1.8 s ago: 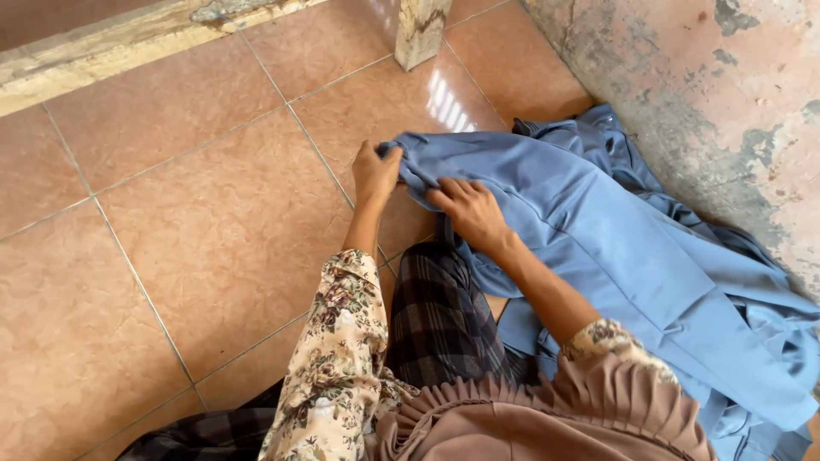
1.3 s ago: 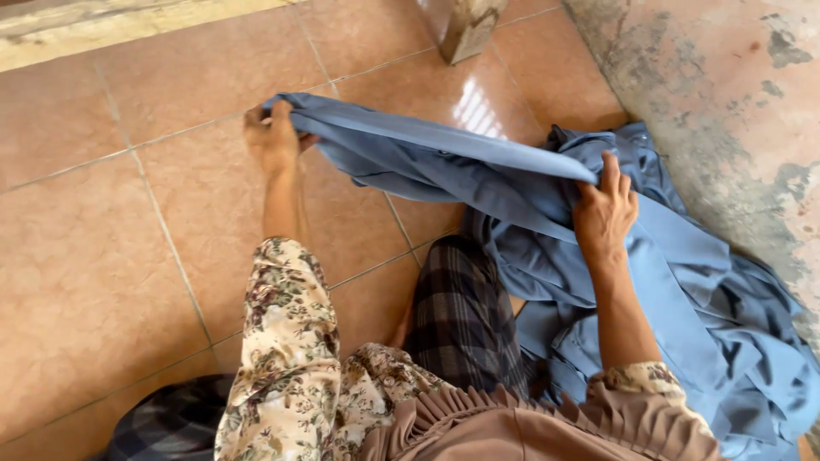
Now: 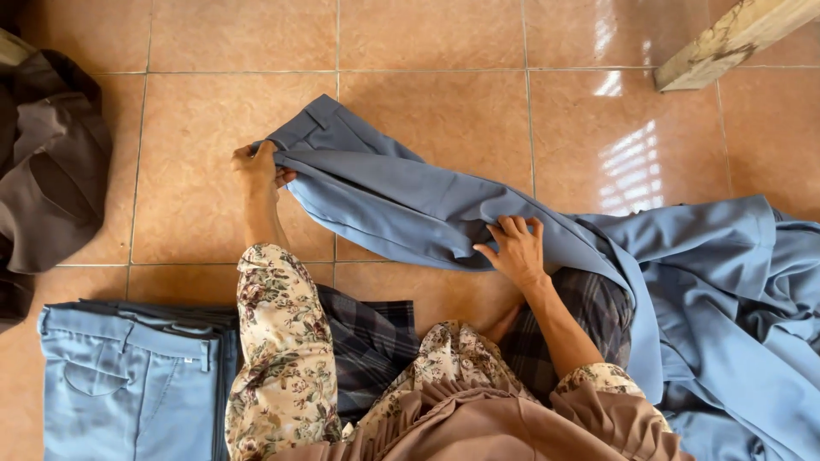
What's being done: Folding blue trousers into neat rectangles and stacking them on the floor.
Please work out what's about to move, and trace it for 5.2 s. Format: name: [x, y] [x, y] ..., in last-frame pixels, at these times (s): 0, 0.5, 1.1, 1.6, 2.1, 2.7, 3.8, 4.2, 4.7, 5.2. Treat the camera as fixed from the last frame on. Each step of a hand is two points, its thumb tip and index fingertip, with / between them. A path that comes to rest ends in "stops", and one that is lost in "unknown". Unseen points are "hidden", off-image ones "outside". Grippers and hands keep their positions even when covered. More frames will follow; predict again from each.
blue trousers: [474, 220] [450, 212] [486, 157] [386, 179] [392, 199] [368, 192] [339, 201] [408, 205] [415, 192] [371, 180]
left hand: [272, 146]/[268, 149] [248, 146]/[243, 146] [291, 137]/[286, 135] [170, 199]/[170, 209] [330, 213]/[342, 231] [242, 205]/[270, 204] [213, 237]/[236, 237] [258, 223]/[269, 232] [281, 210]/[284, 212] [213, 232]/[204, 237]
right hand: [475, 242]/[489, 227] [462, 202]/[464, 204] [509, 167]/[510, 163] [370, 208]/[363, 205] [388, 256]/[373, 230] [567, 173]/[559, 144] [501, 219]/[522, 219] [692, 115]/[697, 111] [665, 170]/[672, 166] [602, 185]/[613, 183]

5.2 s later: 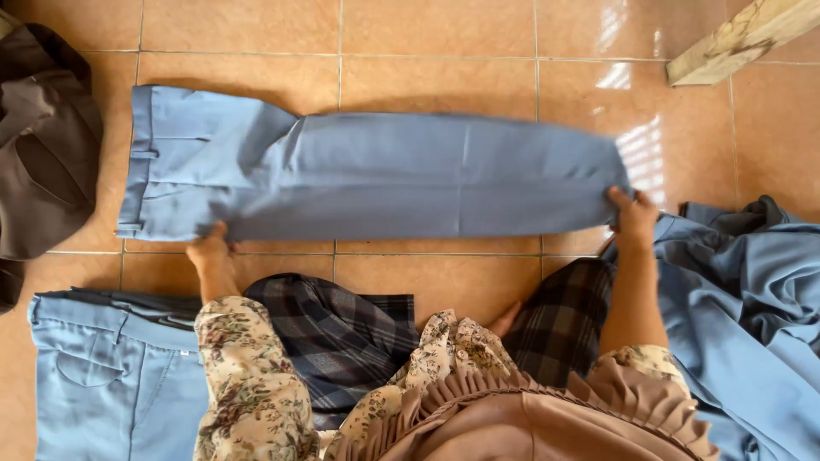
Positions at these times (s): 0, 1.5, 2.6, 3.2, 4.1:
blue trousers: [378, 175] [381, 185] [385, 207] [445, 209] [418, 208]
left hand: [215, 225]/[207, 229] [453, 182]/[454, 162] [416, 239]/[403, 226] [480, 254]/[474, 229] [368, 247]/[328, 236]
right hand: [613, 187]/[624, 186] [590, 219]/[616, 220] [511, 226]/[525, 212] [580, 209]/[599, 190] [432, 295]/[444, 239]

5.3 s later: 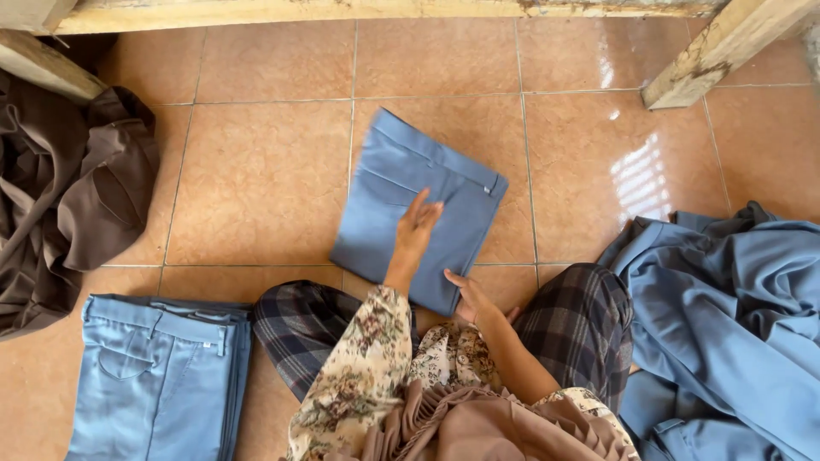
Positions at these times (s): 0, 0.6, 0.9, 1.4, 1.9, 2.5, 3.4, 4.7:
blue trousers: [418, 211] [428, 212] [428, 220] [438, 214] [426, 248] [166, 405] [181, 374] [181, 374]
left hand: [438, 207]/[425, 191] [400, 271]/[371, 272] [400, 275]/[371, 276] [433, 268]/[407, 269] [374, 287]/[356, 269] outside [181, 442]/[140, 446] [518, 233]/[509, 208]
right hand: [445, 270]/[446, 271] [410, 242]/[412, 216] [458, 217]/[466, 192] [483, 235]/[518, 216] [482, 205]/[487, 196] [218, 358]/[238, 304] [226, 393]/[189, 375] [534, 242]/[557, 218]

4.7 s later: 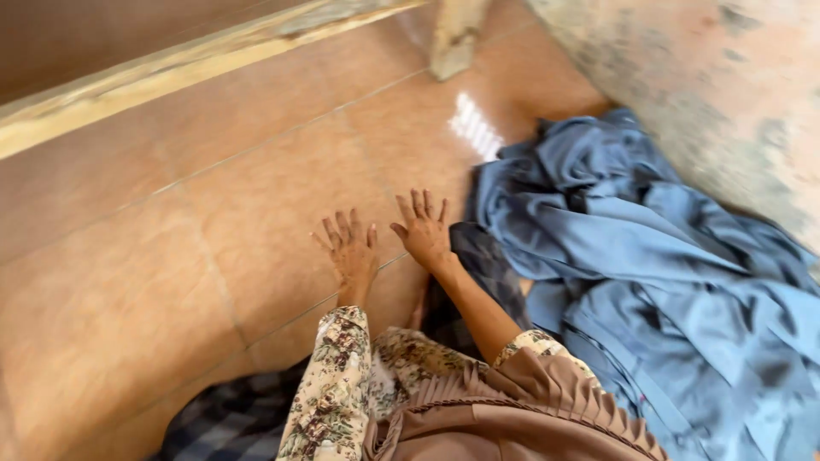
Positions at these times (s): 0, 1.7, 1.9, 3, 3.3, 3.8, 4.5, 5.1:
blue trousers: hidden [633, 209] [582, 188] [526, 240] [519, 237] [522, 249] [521, 247] [514, 247]
left hand: [373, 225]/[353, 208] [392, 166]/[360, 108] [404, 104]/[401, 92] [434, 250]/[431, 253] [429, 253]/[432, 255] [421, 273]/[414, 270] [470, 244]/[473, 251] [395, 232]/[370, 221]
right hand: [391, 226]/[399, 195] outside [702, 109]/[715, 92] [454, 148]/[474, 142] [464, 149]/[463, 116] [472, 133]/[485, 120] [466, 154]/[463, 111] [467, 135]/[476, 108]

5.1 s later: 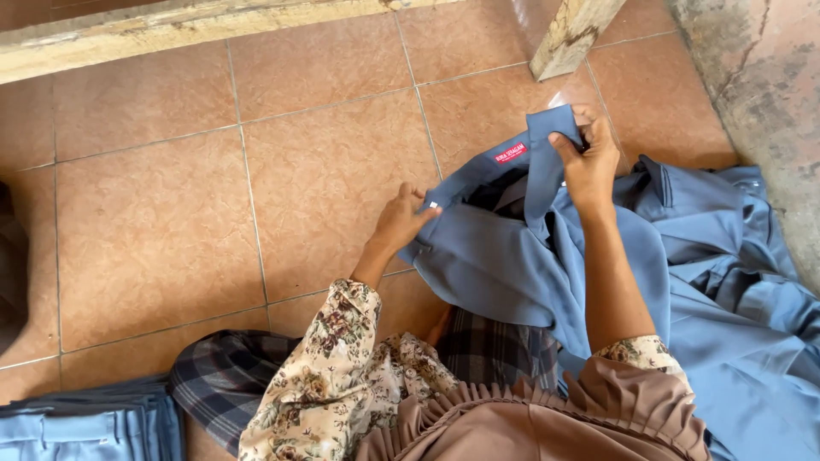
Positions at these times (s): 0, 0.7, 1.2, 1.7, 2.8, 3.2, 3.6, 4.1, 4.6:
blue trousers: [564, 269] [567, 261] [564, 261] [557, 239] [462, 161] [359, 200] [312, 230] [276, 242] [280, 227]
left hand: [442, 218]/[420, 199] [410, 254]/[416, 204] [393, 231]/[380, 218] [385, 213]/[388, 192] [280, 127]/[289, 108] [136, 272]/[148, 266] [278, 291]/[262, 254] [216, 301]/[222, 274] [289, 264]/[287, 228]
right hand: [552, 138]/[573, 111] [422, 229]/[417, 239] [525, 242]/[534, 219] [645, 224]/[620, 211] [553, 155]/[554, 144] [373, 254]/[370, 252] [305, 269]/[306, 272] [398, 258]/[398, 252] [428, 156]/[421, 128]

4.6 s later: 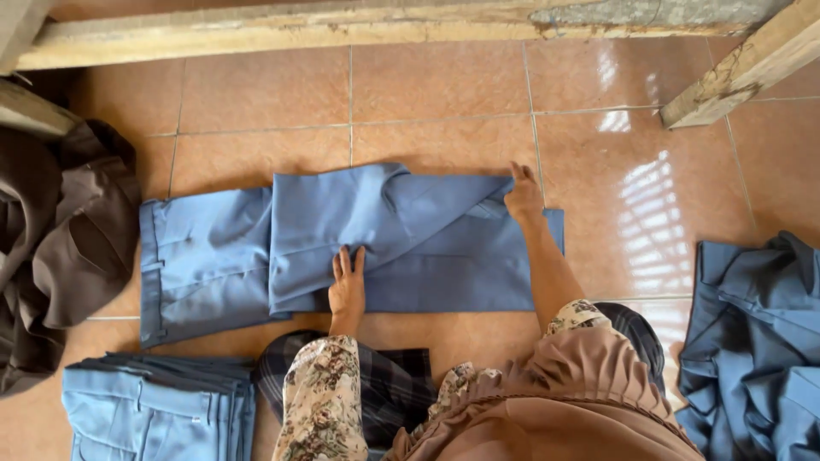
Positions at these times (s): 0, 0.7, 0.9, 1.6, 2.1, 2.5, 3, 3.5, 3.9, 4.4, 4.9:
blue trousers: [352, 243] [350, 265] [351, 270] [359, 277] [359, 277] [360, 269] [352, 270] [452, 303] [387, 290] [398, 280] [398, 280]
left hand: [355, 282]/[359, 247] [326, 314]/[335, 284] [327, 316]/[333, 287] [453, 270]/[458, 247] [424, 256]/[408, 234] [401, 278]/[382, 262] [421, 298]/[398, 282] [515, 334]/[504, 305] [430, 294]/[449, 286] [431, 314]/[417, 294] [444, 301]/[434, 276]
right hand: [512, 192]/[511, 163] [555, 296]/[550, 285] [553, 298]/[548, 293] [461, 264]/[465, 240] [511, 269]/[521, 245] [551, 278]/[583, 260] [567, 264]/[581, 256] [705, 245]/[712, 233] [469, 285]/[484, 256] [477, 292]/[484, 273] [544, 274]/[563, 255]

